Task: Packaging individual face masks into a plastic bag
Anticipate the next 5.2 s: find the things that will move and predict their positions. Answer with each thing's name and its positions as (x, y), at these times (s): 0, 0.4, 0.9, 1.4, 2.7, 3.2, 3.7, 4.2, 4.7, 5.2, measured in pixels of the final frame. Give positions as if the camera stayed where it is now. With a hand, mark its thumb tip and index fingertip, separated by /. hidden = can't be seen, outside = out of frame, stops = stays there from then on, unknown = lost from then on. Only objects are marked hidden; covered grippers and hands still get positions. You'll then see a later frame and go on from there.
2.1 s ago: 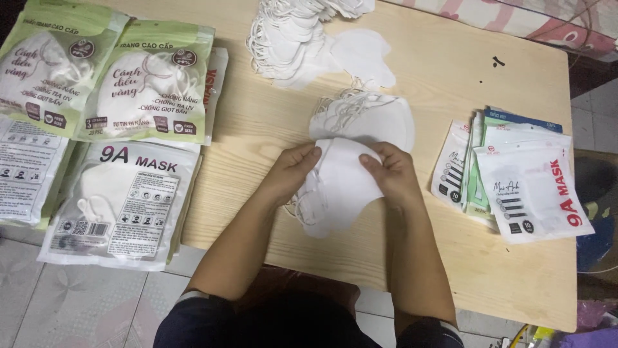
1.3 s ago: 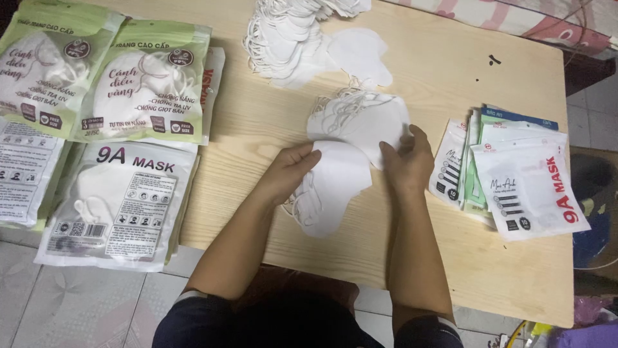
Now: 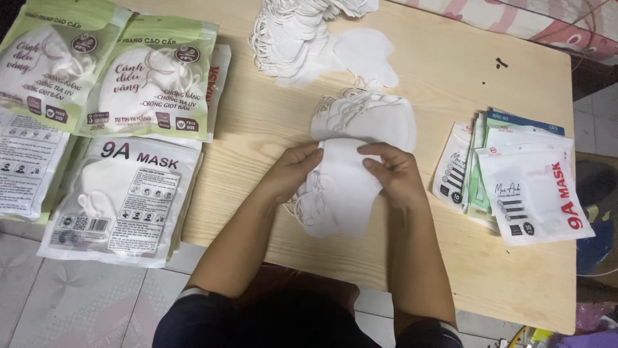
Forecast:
white face mask: (379, 123) (379, 123) (379, 123) (381, 133) (382, 198) (348, 182) (342, 181) (343, 186) hidden hidden
right hand: (365, 160)/(363, 147) (358, 161)/(355, 148) (379, 144)/(380, 132) (398, 143)/(412, 135) (389, 168)/(394, 155) (366, 158)/(371, 154) (372, 153)/(376, 149) (363, 160)/(365, 156) (390, 141)/(393, 137) (404, 138)/(410, 134)

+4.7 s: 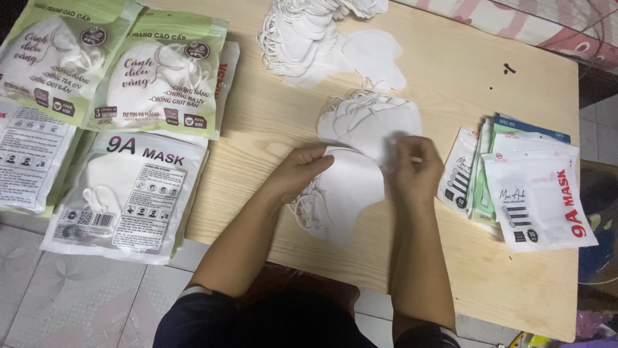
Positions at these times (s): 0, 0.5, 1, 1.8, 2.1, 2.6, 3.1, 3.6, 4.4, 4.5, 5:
stack of white face masks: (337, 193) (338, 194) (329, 196) (338, 194) (337, 197) (341, 198) (333, 198) (336, 198) (338, 205) stops
white face mask: (385, 129) (388, 132) (378, 190) (347, 189) hidden hidden hidden hidden hidden hidden hidden
white face mask: hidden hidden hidden (386, 129) (386, 130) (391, 131) (391, 178) (351, 191) hidden hidden hidden
left hand: (333, 157)/(342, 154) (333, 158)/(341, 154) (329, 158)/(335, 154) (335, 161)/(342, 155) (336, 162)/(342, 158) (336, 163)/(342, 158) (336, 162)/(342, 155) (338, 160)/(347, 155) (332, 172)/(338, 166) (332, 173)/(338, 167) (340, 175)/(347, 157)
right hand: (397, 143)/(400, 139) (410, 140)/(417, 136) (399, 168)/(404, 150) (400, 142)/(431, 129) (395, 147)/(438, 127) (395, 142)/(436, 118) (407, 158)/(415, 153) (359, 167)/(367, 162) (384, 145)/(429, 123) (384, 145)/(428, 121) (434, 126)/(441, 129)

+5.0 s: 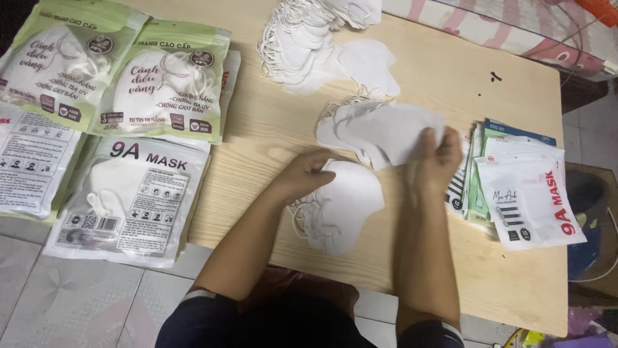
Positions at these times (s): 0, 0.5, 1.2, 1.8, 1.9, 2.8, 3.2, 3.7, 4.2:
stack of white face masks: (338, 205) (334, 209) (342, 209) (344, 224) stops
small stack of white face masks: (394, 133) (357, 206) (346, 205) (345, 177) (347, 180) (349, 177) (343, 183) (344, 191) (338, 195)
white face mask: hidden (389, 148) (388, 160) (426, 178) (400, 207) (357, 167) hidden hidden hidden
white face mask: hidden hidden hidden hidden (386, 139) (386, 139) (387, 147) (424, 151) (372, 194)
left hand: (338, 176)/(344, 159) (343, 163)/(345, 165) (338, 175)/(336, 179) (330, 150)/(337, 149) (329, 151)/(336, 148) (323, 146)/(330, 141) (323, 147)/(326, 148) (331, 156)/(341, 154) (340, 156)/(350, 153)
right hand: (427, 127)/(433, 130) (360, 180)/(363, 174) (399, 164)/(433, 151) (456, 170)/(465, 169) (422, 189)/(428, 179) (407, 147)/(408, 145) (398, 160)/(429, 145) (444, 150)/(454, 138) (368, 170)/(370, 167)

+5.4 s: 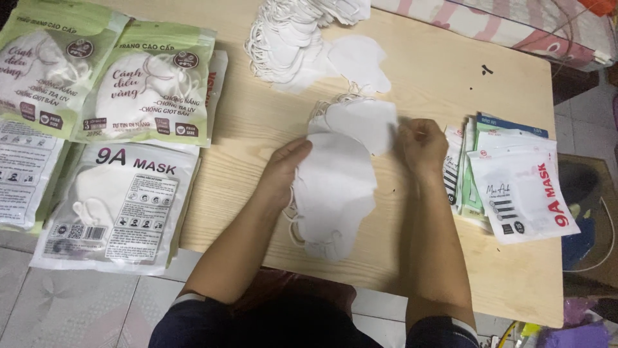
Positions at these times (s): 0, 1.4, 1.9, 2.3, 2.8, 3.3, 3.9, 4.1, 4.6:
stack of white face masks: (330, 226) (330, 226) (330, 226) (344, 211) (330, 220) (373, 124) (365, 125) stops
small stack of white face masks: (334, 178) (338, 191) (339, 191) (299, 155) (296, 154) (326, 177) (329, 188) (328, 190) (332, 197)
white face mask: (365, 124) (359, 193) (346, 188) hidden hidden hidden hidden hidden hidden
white face mask: hidden hidden hidden hidden hidden (385, 135) (382, 147) (409, 141) (344, 192)
left hand: (311, 145)/(320, 139) (320, 149)/(330, 144) (329, 158)/(337, 150) (279, 128)/(285, 120) (276, 124)/(282, 116) (308, 143)/(312, 131) (328, 159)/(334, 153) stops
right hand: (403, 127)/(411, 123) (370, 164)/(372, 158) (367, 159)/(365, 160) (330, 200)/(340, 159) (308, 197)/(316, 166) (382, 139)/(432, 125) (395, 147)/(407, 142) (443, 144)/(450, 147) (345, 174)/(351, 167)

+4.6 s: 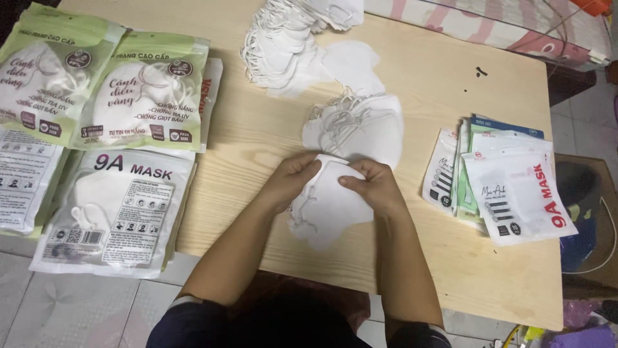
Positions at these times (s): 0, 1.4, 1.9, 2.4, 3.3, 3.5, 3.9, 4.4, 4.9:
white face mask: (372, 138) (372, 145) (367, 194) (335, 195) hidden hidden hidden hidden hidden
white face mask: hidden hidden hidden (371, 135) (371, 138) (371, 139) (400, 151) (336, 192) hidden
right hand: (339, 178)/(345, 171) (394, 151)/(402, 148) (380, 160)/(379, 157) (347, 171)/(348, 166) (375, 162)/(406, 142) (376, 163)/(404, 141) (431, 154)/(433, 153) (351, 172)/(351, 170) (376, 153)/(392, 146)

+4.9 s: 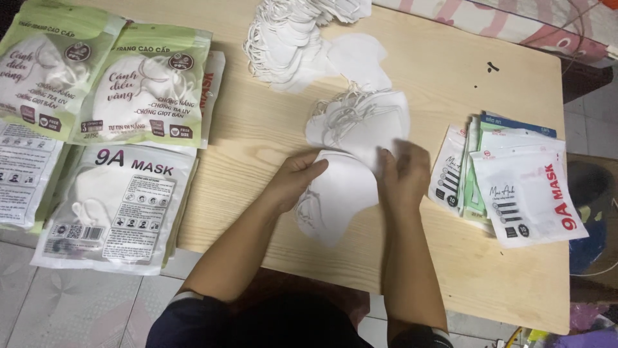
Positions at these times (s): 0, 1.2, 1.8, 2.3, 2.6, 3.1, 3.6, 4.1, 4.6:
white face mask: (377, 133) (411, 149) (342, 191) hidden hidden hidden hidden hidden hidden
white face mask: hidden hidden (376, 132) (376, 132) (376, 133) (377, 139) (348, 188) (341, 195) hidden
right hand: (382, 150)/(400, 144) (444, 149)/(446, 150) (351, 169)/(353, 166) (378, 152)/(406, 138) (381, 156)/(412, 135) (403, 145)/(405, 147) (372, 159)/(375, 158) (357, 166)/(358, 165) (380, 155)/(410, 135)

